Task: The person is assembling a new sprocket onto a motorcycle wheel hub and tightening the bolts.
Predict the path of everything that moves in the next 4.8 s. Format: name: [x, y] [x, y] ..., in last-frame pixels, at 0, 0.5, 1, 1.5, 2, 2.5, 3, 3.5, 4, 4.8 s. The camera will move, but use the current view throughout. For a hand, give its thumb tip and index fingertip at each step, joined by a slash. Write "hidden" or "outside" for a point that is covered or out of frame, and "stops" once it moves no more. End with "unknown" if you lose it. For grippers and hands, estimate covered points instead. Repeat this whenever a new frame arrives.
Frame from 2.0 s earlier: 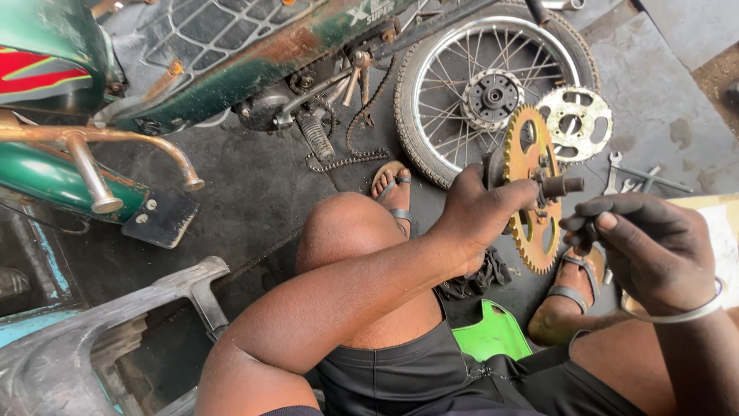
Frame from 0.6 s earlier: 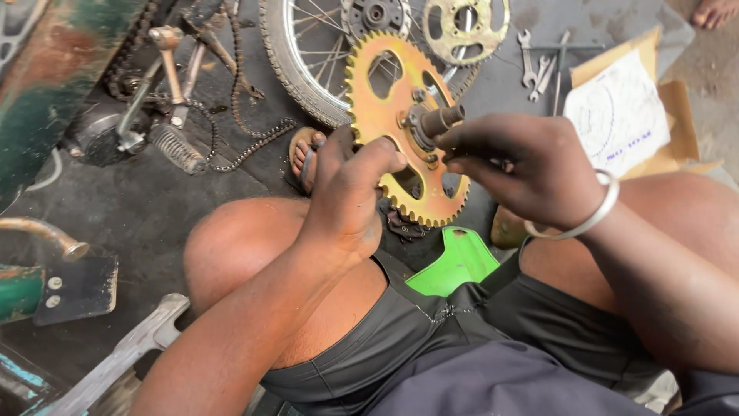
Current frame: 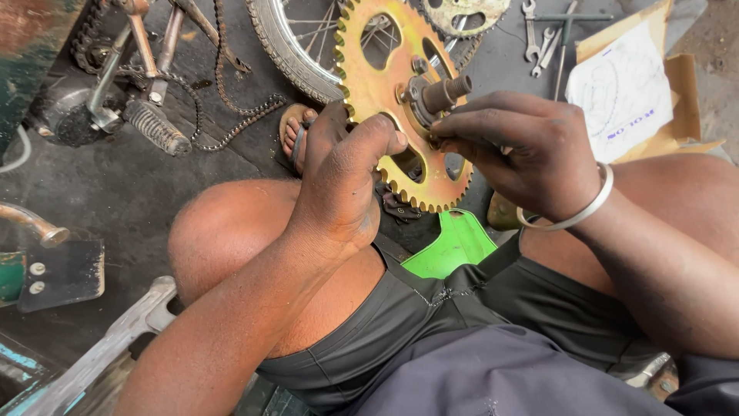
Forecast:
gold sprocket with hub: [406, 102] [402, 103] [401, 107] [400, 111] [405, 115] [403, 120] [407, 120] [405, 120] stops
left hand: [392, 133]/[403, 104] [388, 134]/[395, 114] [385, 134]/[389, 121] [390, 136]/[395, 128] [398, 129]/[406, 124] [402, 136]/[412, 126] [404, 128]/[412, 118] [402, 129]/[412, 120] [400, 135]/[408, 124] [395, 133]/[408, 128]
right hand: [450, 148]/[441, 126] [447, 144]/[438, 125] [444, 150]/[438, 128] [437, 146]/[445, 132] [438, 151]/[432, 132] [450, 159]/[441, 135] [449, 156]/[446, 129] [449, 159]/[433, 140] [448, 154]/[436, 128] [452, 152]/[439, 124]

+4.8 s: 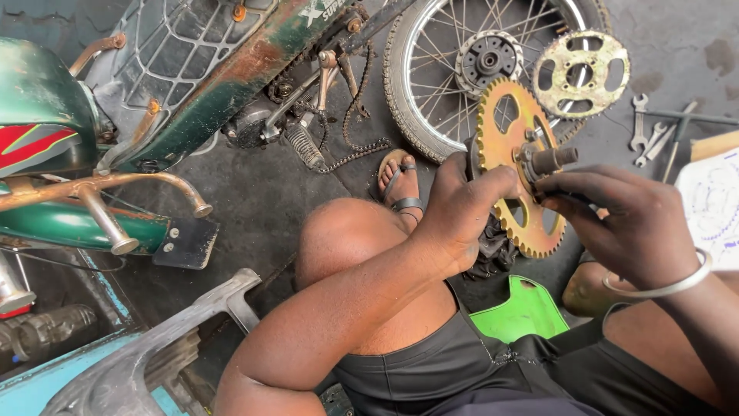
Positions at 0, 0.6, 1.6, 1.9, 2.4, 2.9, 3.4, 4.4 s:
gold sprocket with hub: [521, 165] [516, 163] [511, 154] [511, 154] [509, 153] [504, 156] [500, 159] [496, 163]
small metal nut: [538, 195] [535, 192] [529, 187] [527, 187] [529, 185] [524, 187] [521, 188] [516, 191]
left hand: [510, 178]/[520, 177] [507, 176]/[517, 177] [495, 172]/[509, 159] [497, 176]/[507, 168] [494, 172]/[498, 172] stops
right hand: [552, 206]/[546, 180] [546, 205]/[544, 179] [538, 197]/[540, 176] [535, 196]/[540, 176] [547, 194]/[543, 178] [532, 199]/[533, 179] [534, 198]/[533, 180] [526, 197]/[530, 187]

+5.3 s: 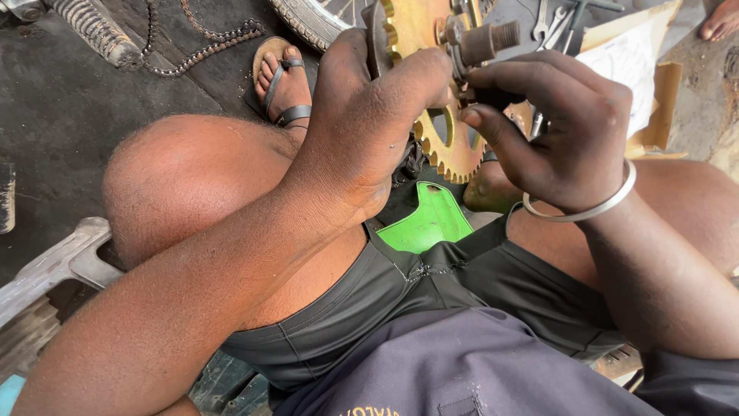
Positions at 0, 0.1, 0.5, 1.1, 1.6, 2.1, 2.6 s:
left hand: [434, 71]/[444, 68] [436, 74]/[445, 74] [439, 76]/[443, 86] [441, 68]/[448, 72] [444, 65]/[438, 80] [438, 64]/[437, 73] [441, 63]/[439, 72]
right hand: [476, 107]/[483, 79] [472, 108]/[483, 81] [472, 106]/[484, 83] [469, 108]/[483, 80] [474, 104]/[482, 86] [475, 100]/[484, 86] [501, 81]/[501, 74]

